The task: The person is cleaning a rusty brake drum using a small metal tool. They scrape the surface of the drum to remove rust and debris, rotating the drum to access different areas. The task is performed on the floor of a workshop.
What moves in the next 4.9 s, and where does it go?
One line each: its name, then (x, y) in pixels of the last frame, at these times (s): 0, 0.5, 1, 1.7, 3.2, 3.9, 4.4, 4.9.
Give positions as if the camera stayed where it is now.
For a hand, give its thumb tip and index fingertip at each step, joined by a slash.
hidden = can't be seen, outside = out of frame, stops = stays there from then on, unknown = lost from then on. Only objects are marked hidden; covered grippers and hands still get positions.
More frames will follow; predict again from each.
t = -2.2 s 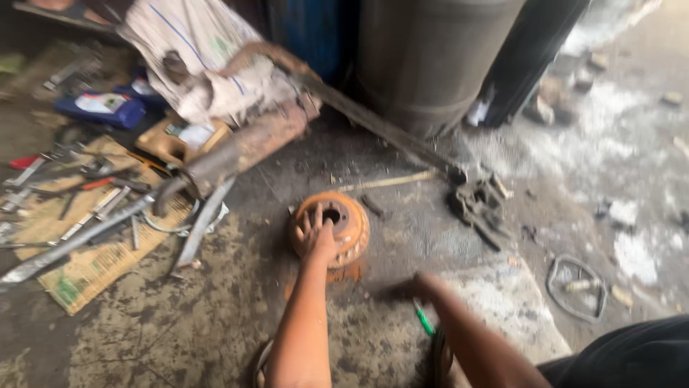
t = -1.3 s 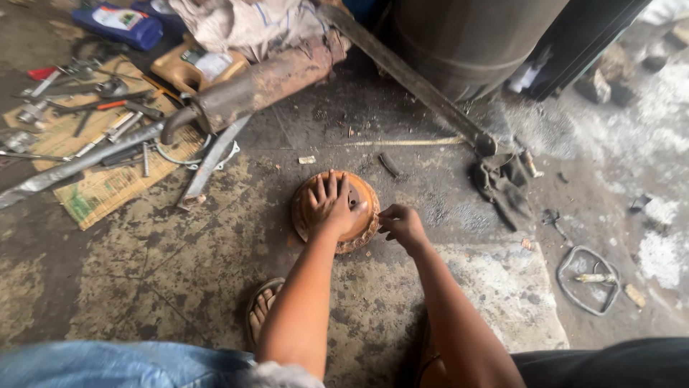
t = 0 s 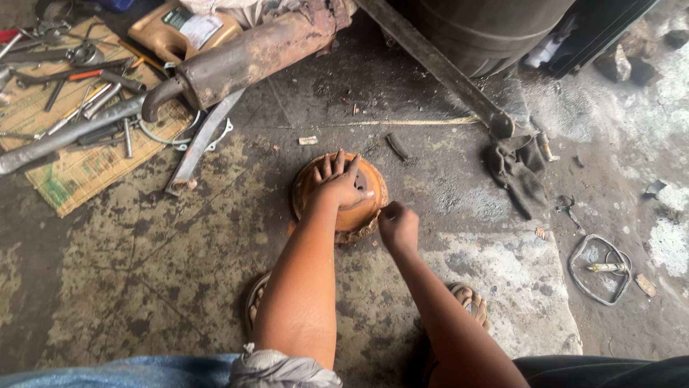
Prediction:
left hand: (372, 195)/(356, 152) (372, 193)/(356, 152) (373, 193)/(357, 152) (371, 191)/(355, 151) (371, 197)/(364, 155) (364, 211)/(366, 161) (358, 202)/(366, 162) (356, 199)/(366, 158)

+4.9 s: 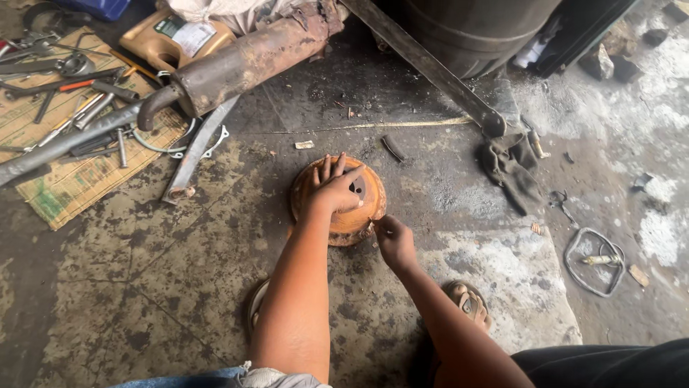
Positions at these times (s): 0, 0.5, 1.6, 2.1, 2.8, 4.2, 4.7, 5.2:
rusty orange brake drum: (338, 200) (340, 198) (340, 198) (339, 199) (343, 181) stops
small green-handled metal scraping tool: (376, 223) (393, 215) (358, 231) (369, 223) (390, 190) (375, 209) stops
left hand: (355, 204)/(363, 163) (356, 203)/(366, 164) (358, 203)/(366, 165) (372, 209)/(370, 168) (368, 187)/(367, 148) (363, 183)/(365, 154) stops
right hand: (381, 220)/(379, 217) (392, 213)/(390, 216) (362, 225)/(364, 240) (366, 223)/(370, 228) (389, 188)/(388, 188) (377, 209)/(380, 211) stops

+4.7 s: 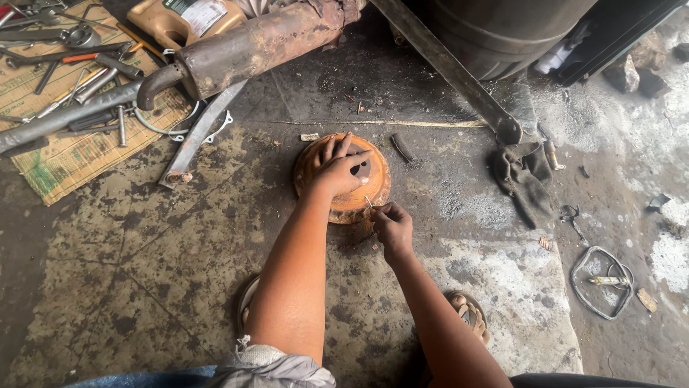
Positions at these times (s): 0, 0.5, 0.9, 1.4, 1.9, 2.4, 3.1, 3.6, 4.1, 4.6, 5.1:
small green-handled metal scraping tool: (374, 210) (375, 212) (371, 212) (371, 209) (373, 214) (365, 211) (383, 203) (375, 206) (379, 201) (373, 204) (379, 192)
right hand: (374, 212)/(377, 213) (374, 210)/(377, 213) (371, 211)/(375, 215) (372, 210)/(374, 212) (370, 215)/(372, 215) (366, 212)/(370, 218) (389, 205)/(394, 210) (373, 206)/(373, 204) (378, 201)/(379, 197) (379, 208)/(378, 207) (381, 200)/(378, 197)

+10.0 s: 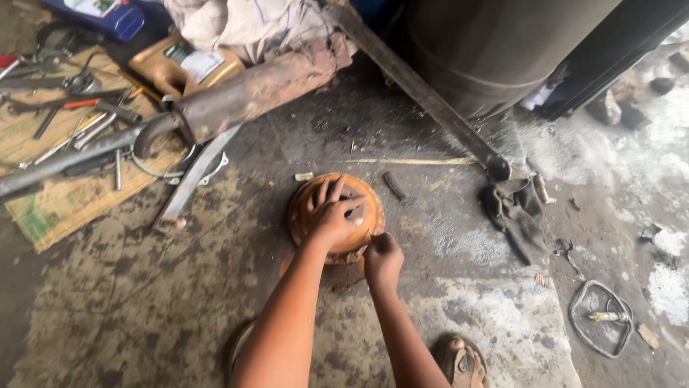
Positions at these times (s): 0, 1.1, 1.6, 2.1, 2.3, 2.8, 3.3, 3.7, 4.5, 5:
small green-handled metal scraping tool: (374, 239) (376, 236) (378, 230) (379, 232) (373, 238) (377, 236) (364, 249) (363, 247) (364, 253) (364, 246)
right hand: (376, 237)/(375, 235) (374, 236)/(373, 235) (375, 233)/(378, 238) (377, 236)/(377, 235) (376, 239)/(377, 241) (374, 240)/(371, 237) (362, 251)/(361, 247) (360, 244)/(359, 241) (365, 249)/(365, 252) (364, 253)/(363, 253)

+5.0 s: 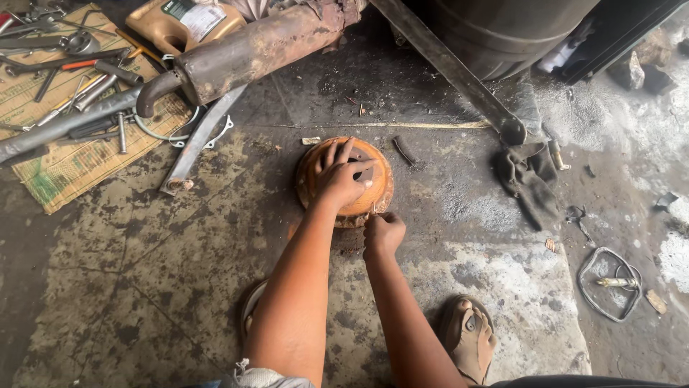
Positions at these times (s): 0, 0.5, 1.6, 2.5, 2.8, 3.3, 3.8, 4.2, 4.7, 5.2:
small green-handled metal scraping tool: (372, 213) (413, 171) (384, 211) (382, 206) (378, 208) (382, 204) (384, 205) (384, 205) (384, 204) (389, 197)
right hand: (372, 220)/(371, 220) (424, 171)/(421, 175) (383, 206)/(383, 212) (384, 201)/(381, 204) (381, 202)/(382, 207) (380, 200)/(377, 206) (386, 199)/(388, 203) (387, 194)/(387, 199) (386, 202)/(387, 204) (390, 195)/(390, 196)

